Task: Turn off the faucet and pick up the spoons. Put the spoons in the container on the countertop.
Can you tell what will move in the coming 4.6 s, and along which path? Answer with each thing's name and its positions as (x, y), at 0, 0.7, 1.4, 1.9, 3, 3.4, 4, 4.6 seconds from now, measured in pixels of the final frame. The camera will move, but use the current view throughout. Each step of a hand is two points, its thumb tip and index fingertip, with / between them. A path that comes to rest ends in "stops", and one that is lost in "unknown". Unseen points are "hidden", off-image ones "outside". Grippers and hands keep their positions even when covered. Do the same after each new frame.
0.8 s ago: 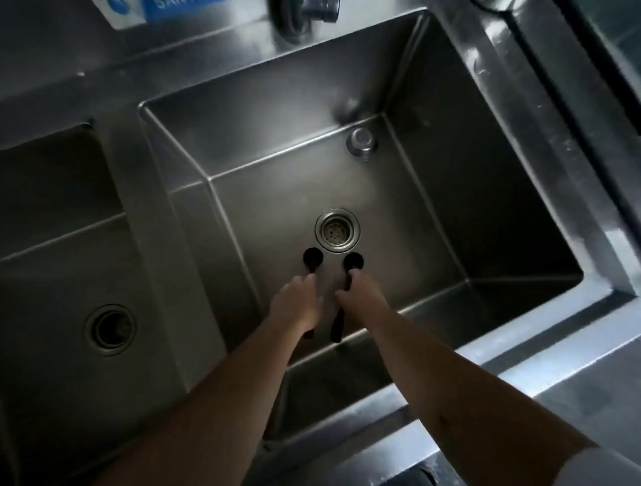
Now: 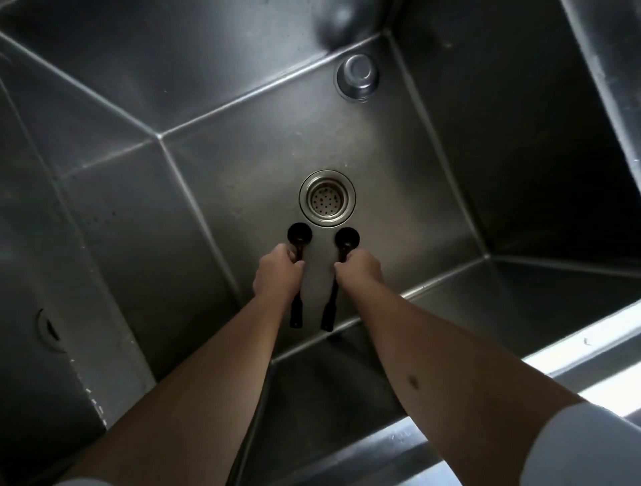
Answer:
dark long-handled measuring spoon: (298, 276) (267, 285) outside hidden outside outside outside outside
dark long-handled measuring spoon: (337, 280) (332, 272) outside outside outside outside outside outside
left hand: (302, 261)/(294, 260) (276, 238)/(275, 244) outside unknown
right hand: (337, 262)/(345, 263) (320, 232)/(318, 237) outside unknown

